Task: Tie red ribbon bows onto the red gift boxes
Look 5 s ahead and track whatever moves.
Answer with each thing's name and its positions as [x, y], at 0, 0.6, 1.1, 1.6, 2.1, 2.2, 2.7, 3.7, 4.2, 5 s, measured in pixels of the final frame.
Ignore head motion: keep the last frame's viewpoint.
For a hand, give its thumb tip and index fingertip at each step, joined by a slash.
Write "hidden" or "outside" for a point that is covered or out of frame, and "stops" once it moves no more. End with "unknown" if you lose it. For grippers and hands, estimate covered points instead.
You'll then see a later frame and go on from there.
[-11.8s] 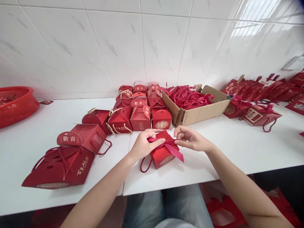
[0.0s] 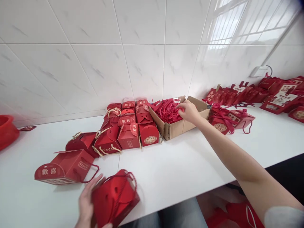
red gift box with cord handles: [115, 199] [149, 172] [152, 166] stops
red satin ribbon: hidden [183, 100] [172, 153] [171, 201] [172, 193] [170, 193] [174, 186] [153, 183] [148, 185] [175, 203]
left hand: [118, 210]/[104, 176] [147, 179]/[131, 157] [163, 195]/[151, 168] [145, 208]/[145, 224] [145, 218]/outside [151, 210]/outside [157, 220]/outside [128, 184]/[127, 195] [142, 188]/[139, 189] [158, 208]/[150, 224]
right hand: [181, 110]/[176, 109] [183, 95]/[182, 96] [171, 201]/[169, 195] [191, 198]/[194, 200] [181, 159]/[179, 162] [169, 157]/[169, 158] [175, 172]/[169, 171] [176, 148]/[173, 147] [152, 190]/[167, 194] [175, 206]/[162, 183]

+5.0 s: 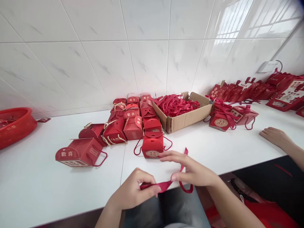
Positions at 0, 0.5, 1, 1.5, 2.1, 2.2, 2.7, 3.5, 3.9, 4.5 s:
red gift box with cord handles: [153, 144] [153, 144] [158, 152] [158, 155] [159, 154] [159, 155] [156, 155] [156, 156] stops
red satin ribbon: [173, 182] [180, 182] [182, 175] [183, 174] [182, 171] [182, 170] [178, 172] [178, 128] [169, 158] [165, 157]
left hand: [159, 185]/[152, 198] [147, 160]/[147, 146] [160, 164]/[153, 144] [156, 156]/[159, 145] [159, 150]/[160, 147] [158, 150]/[161, 146] [157, 142]/[158, 145] [152, 155]/[148, 156] [141, 151]/[137, 150] [141, 150]/[137, 148]
right hand: [173, 183]/[162, 166] [166, 162]/[172, 172] [171, 151]/[176, 163] [172, 148]/[178, 157] [171, 146]/[179, 154] [171, 145]/[178, 154] [166, 141]/[165, 141] [199, 95]/[191, 104] [151, 143]/[154, 150] [144, 146]/[153, 154]

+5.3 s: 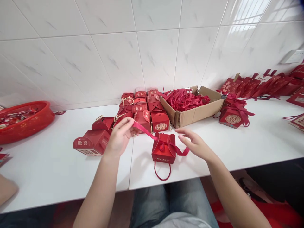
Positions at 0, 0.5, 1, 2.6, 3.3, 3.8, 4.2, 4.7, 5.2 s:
red satin ribbon: [161, 141] [159, 138] [163, 138] [164, 140] [173, 137] [174, 137] [171, 137] [170, 135] [165, 115]
left hand: [135, 122]/[135, 126] [112, 115]/[113, 118] [113, 123]/[113, 127] [143, 143]/[146, 139] [154, 114]/[155, 111] [158, 104]/[155, 108] [160, 96]/[158, 101] [161, 96]/[160, 100] [170, 100]/[164, 100]
right hand: [177, 137]/[173, 132] [186, 141]/[190, 147] [195, 137]/[197, 140] [187, 140]/[191, 144] [191, 102]/[186, 102] [183, 96]/[177, 97] [177, 99]/[173, 103] [173, 101]/[172, 109] [167, 102]/[161, 103]

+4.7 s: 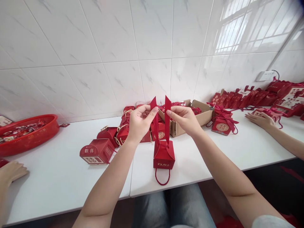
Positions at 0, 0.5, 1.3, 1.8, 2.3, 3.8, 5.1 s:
red satin ribbon: [167, 136] [163, 122] [162, 114] [164, 122] [163, 124] [165, 148] [165, 149]
left hand: [159, 108]/[159, 111] [165, 111]/[162, 111] [162, 114]/[159, 114] [157, 120]/[160, 117] [164, 121]/[165, 118] [130, 155]/[131, 151] [157, 145]/[150, 150]
right hand: [167, 112]/[168, 118] [163, 112]/[159, 113] [163, 112]/[163, 120] [167, 121]/[164, 123] [167, 122]/[163, 123] [200, 151]/[201, 151] [181, 155]/[181, 157]

